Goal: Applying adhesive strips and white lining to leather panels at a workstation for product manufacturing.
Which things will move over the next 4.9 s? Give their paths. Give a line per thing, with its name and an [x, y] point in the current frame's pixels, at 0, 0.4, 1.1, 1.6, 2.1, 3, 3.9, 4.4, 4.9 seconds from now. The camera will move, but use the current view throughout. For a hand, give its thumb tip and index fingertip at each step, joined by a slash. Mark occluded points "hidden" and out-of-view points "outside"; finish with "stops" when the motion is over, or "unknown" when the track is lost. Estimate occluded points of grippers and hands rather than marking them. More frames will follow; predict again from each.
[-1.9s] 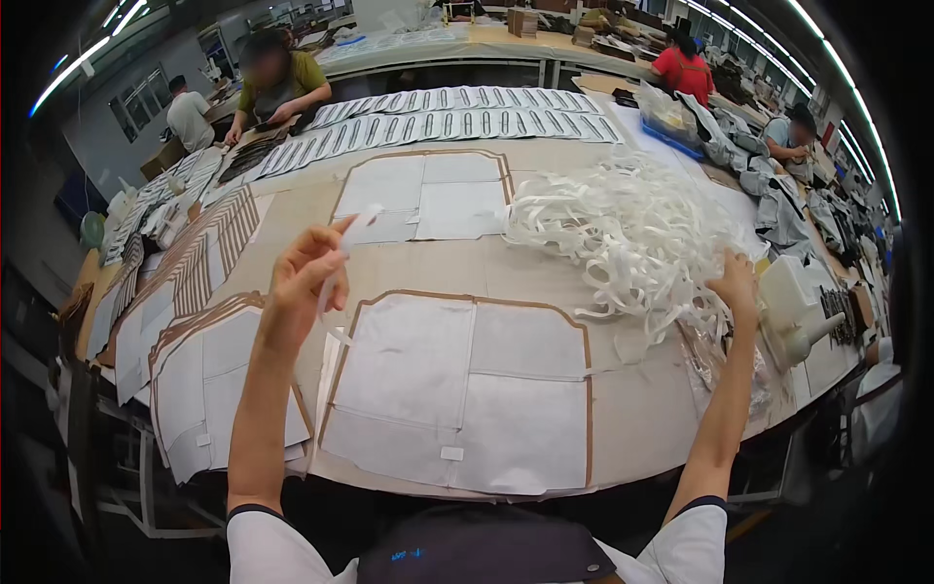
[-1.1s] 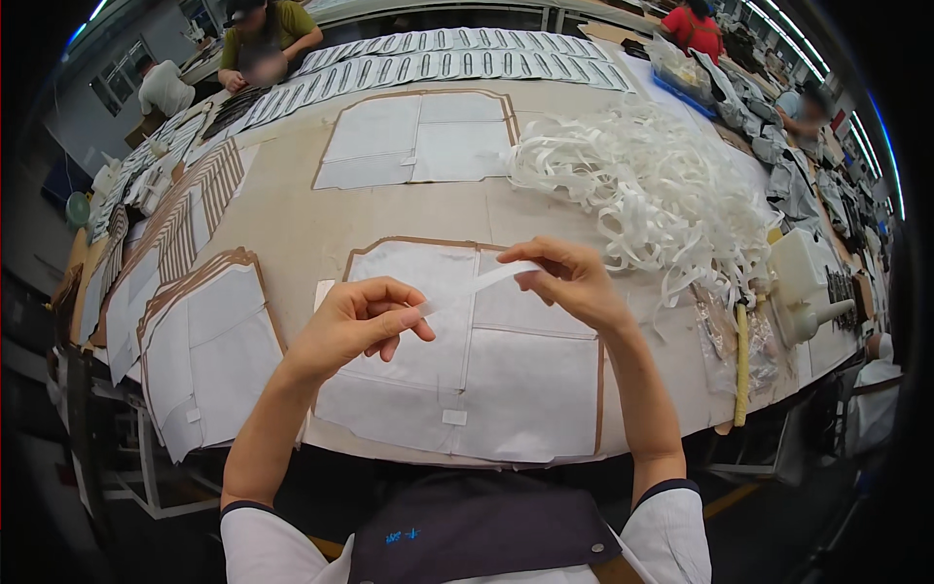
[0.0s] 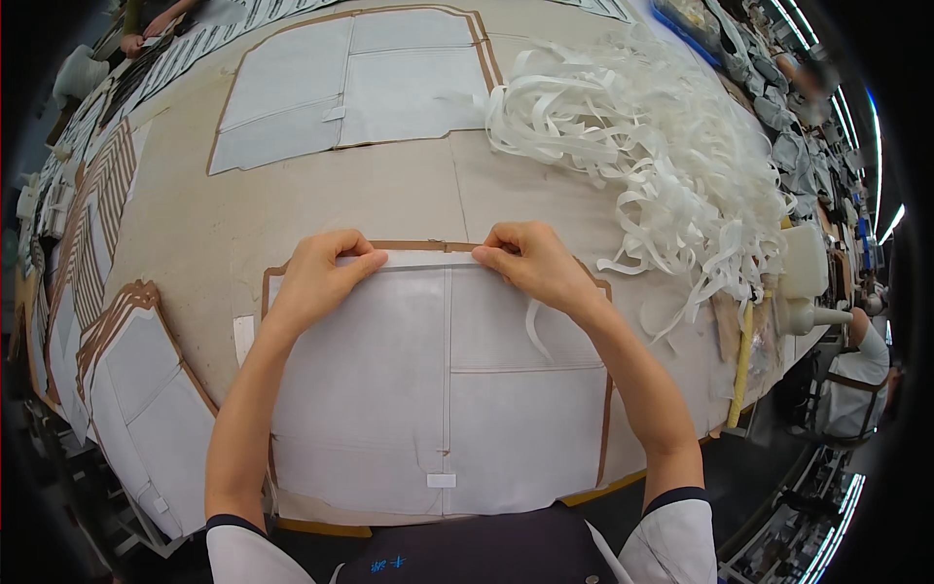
white adhesive strip: [430, 258] [419, 267] [422, 261] [424, 260] [426, 259] [452, 257] [481, 264] [477, 260] [475, 260]
left hand: [379, 254]/[365, 265] [347, 268]/[336, 280] [352, 258]/[339, 271] [354, 257]/[339, 272] [349, 265]/[332, 266] [442, 323]/[443, 273] [463, 326]/[476, 271] [531, 330]/[548, 282] [540, 324]/[561, 276]
right hand: [478, 250]/[489, 263] [463, 262]/[477, 267] [466, 257]/[482, 263] [466, 257]/[483, 259] [466, 255]/[486, 260] [509, 260]/[525, 263] [555, 268]/[566, 280] [577, 286]/[582, 295] [582, 285]/[587, 295]

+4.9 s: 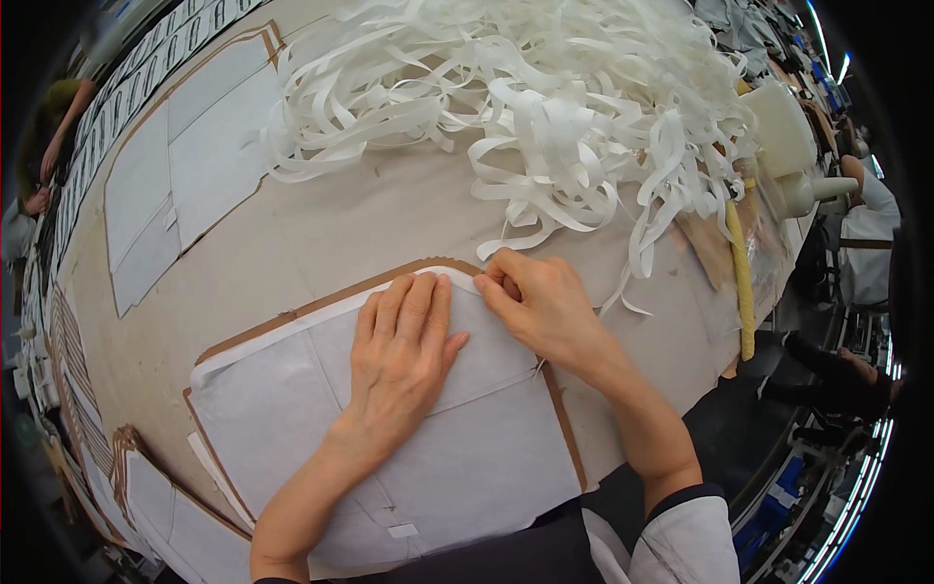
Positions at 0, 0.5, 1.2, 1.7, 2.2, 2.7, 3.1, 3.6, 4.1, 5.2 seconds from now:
white adhesive strip: [339, 308] [335, 304] [333, 299] [303, 316] [302, 322] [298, 325] [311, 322] [310, 323] [319, 321] [298, 323]
left hand: [452, 341]/[446, 283] [469, 343]/[462, 285] [484, 341]/[490, 292] [233, 383]/[203, 358] [270, 375]/[265, 370] [217, 359]/[218, 367] [211, 364]/[213, 372] [220, 356]/[221, 367] [225, 355]/[222, 366] [207, 377]/[212, 386]
right hand: [483, 279]/[498, 285] [489, 275]/[503, 285] [537, 303]/[533, 295] [460, 321]/[448, 308] [338, 352]/[305, 342] [347, 355]/[313, 340] [440, 305]/[414, 286] [418, 334]/[398, 295] [419, 336]/[395, 294] [266, 374]/[234, 353]

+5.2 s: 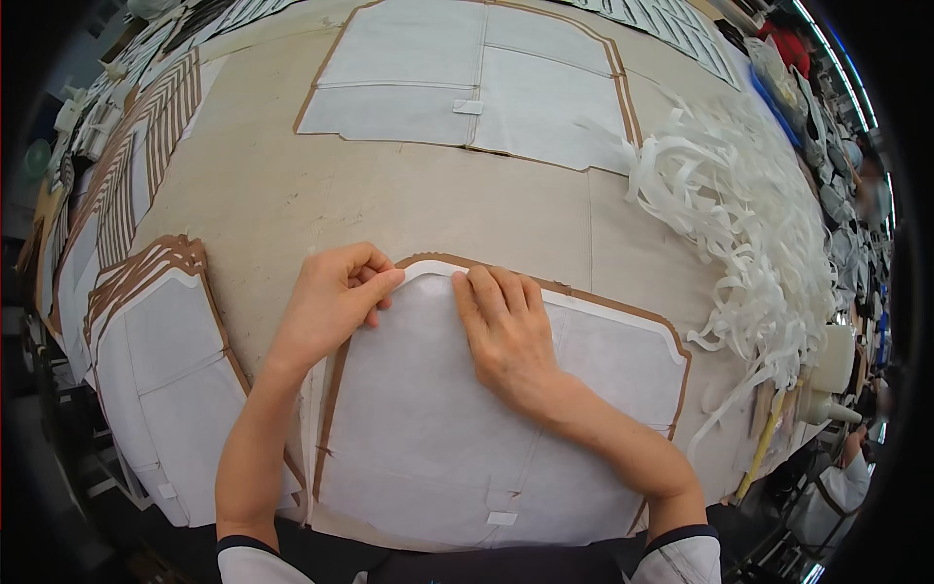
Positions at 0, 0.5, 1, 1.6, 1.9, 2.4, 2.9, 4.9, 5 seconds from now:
white adhesive strip: [552, 298] [551, 299] [537, 293] [533, 290] [535, 291] [538, 293] [552, 302] hidden hidden
white-lined brown leather panel: [504, 416] [504, 416] [504, 416] [504, 416] [504, 416] [504, 416] [499, 405] [161, 392] [161, 392]
left hand: [403, 275]/[392, 286] [396, 276]/[385, 287] [394, 276]/[384, 288] [374, 284]/[371, 295] [373, 281]/[367, 295] [333, 335]/[331, 331] [326, 360]/[330, 332] [417, 229]/[423, 200] [430, 218]/[435, 189]
right hand: [475, 317]/[469, 278] [473, 317]/[459, 273] [430, 312]/[418, 269] [435, 326]/[410, 281] [431, 325]/[408, 281] [424, 327]/[390, 284] [475, 366]/[456, 322] [504, 155]/[501, 137] [509, 152]/[505, 135]

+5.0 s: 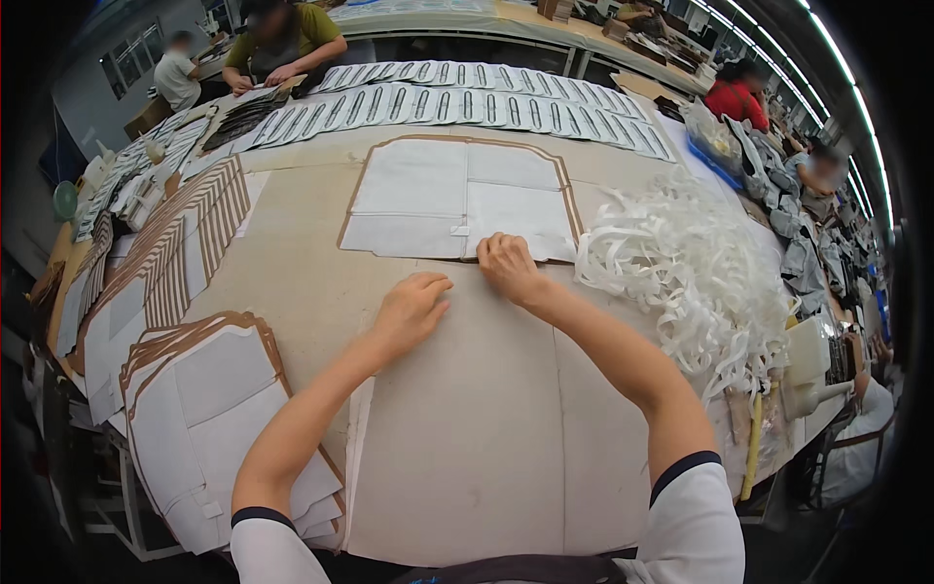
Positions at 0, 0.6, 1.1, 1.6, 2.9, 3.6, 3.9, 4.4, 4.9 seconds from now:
white-lined brown leather panel: [464, 197] [469, 101] [583, 329] [568, 389] [499, 426] [528, 469] [514, 472] stops
white-lined brown leather panel: hidden [481, 196] [430, 190] [488, 206] [482, 197] stops
white adhesive strip: hidden hidden hidden hidden hidden hidden [651, 441] [704, 331] [657, 401]
left hand: [447, 309]/[449, 289] [475, 284]/[466, 252] [380, 256]/[423, 257] [417, 217]/[420, 227] [454, 324]/[440, 324] [539, 378]/[547, 363] [652, 427]/[666, 420] [704, 337]/[703, 333] [632, 455]/[638, 410]
right hand: [498, 261]/[494, 249] [512, 80]/[506, 77] [600, 444]/[596, 431] [595, 485]/[597, 474] [600, 535]/[604, 523] [647, 512]/[652, 509] [684, 437]/[687, 429] [655, 370]/[670, 354] [583, 276]/[584, 263]

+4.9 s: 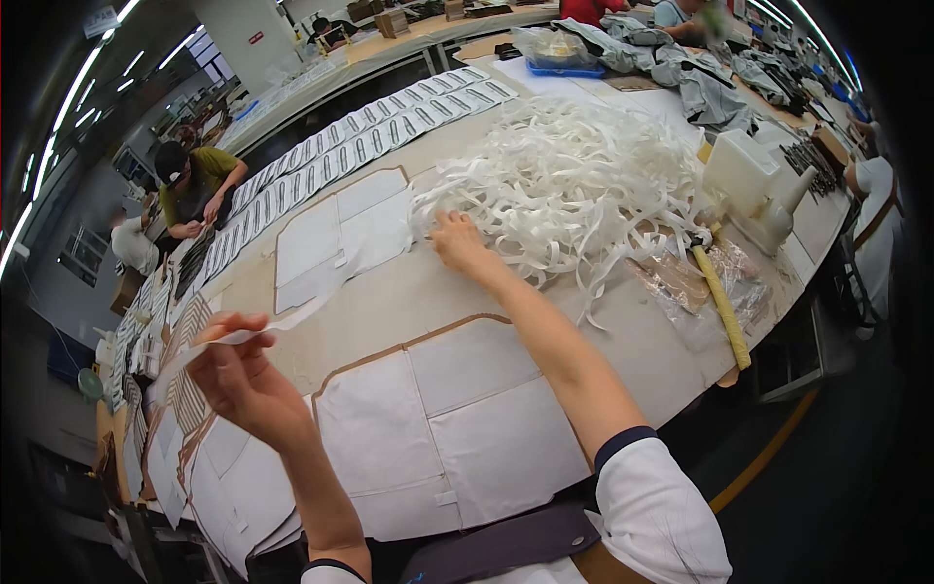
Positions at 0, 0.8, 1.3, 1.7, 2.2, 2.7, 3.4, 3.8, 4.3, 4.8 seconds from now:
white adhesive strip: [285, 321] [282, 342] [345, 375] [367, 389] [338, 377] [308, 399] [380, 396] [402, 389] [400, 358] [403, 358]
left hand: [216, 345]/[221, 327] [219, 317]/[221, 315] [247, 392]/[245, 386] [354, 404]/[358, 401] [315, 365]/[336, 349] [280, 383]/[289, 365] [309, 385]/[296, 354] [377, 400]/[390, 397] [378, 364]/[376, 375] [380, 366]/[372, 374]
right hand: [438, 248]/[435, 238] [311, 385]/[305, 352] [381, 364]/[382, 375] [376, 384]/[373, 382] [361, 395]/[359, 386] [335, 431]/[339, 411] [383, 398]/[400, 399] [422, 376]/[432, 380] [418, 348]/[431, 348] [426, 347]/[436, 346]

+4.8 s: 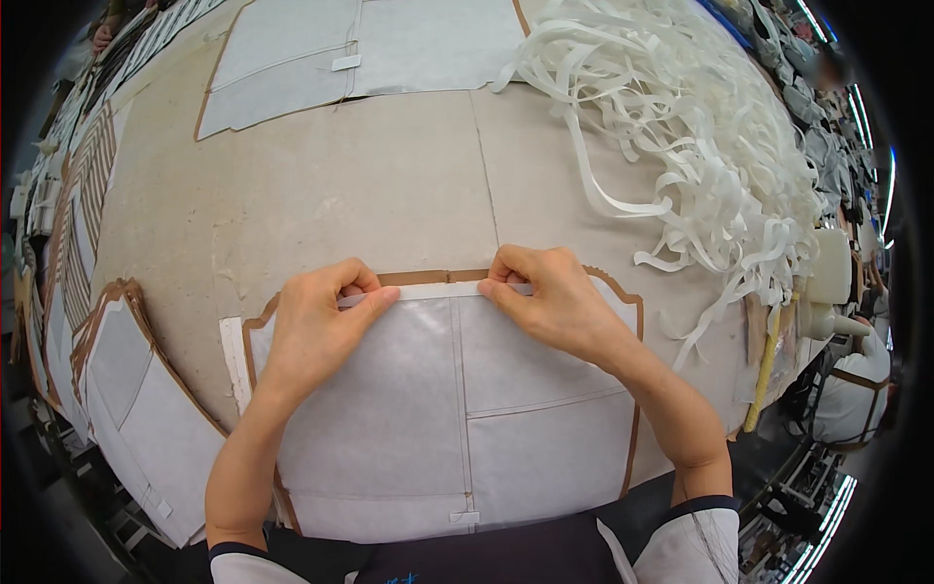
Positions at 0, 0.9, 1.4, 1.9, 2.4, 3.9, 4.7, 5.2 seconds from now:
white adhesive strip: [441, 291] [440, 286] [460, 281] [475, 287] [486, 285] [507, 283] stops
left hand: [391, 292]/[370, 301] [387, 286]/[367, 298] [437, 330]/[443, 301] [435, 345]/[448, 303] [441, 343]/[456, 295] [560, 340]/[582, 297] [561, 338]/[583, 302] [569, 358]/[580, 297]
right hand: [491, 287]/[505, 287] [491, 280]/[508, 286] [481, 273]/[500, 276] [599, 293]/[599, 309] [594, 285]/[603, 295] [617, 304]/[617, 311] [611, 323]/[618, 325] [618, 303]/[622, 313]

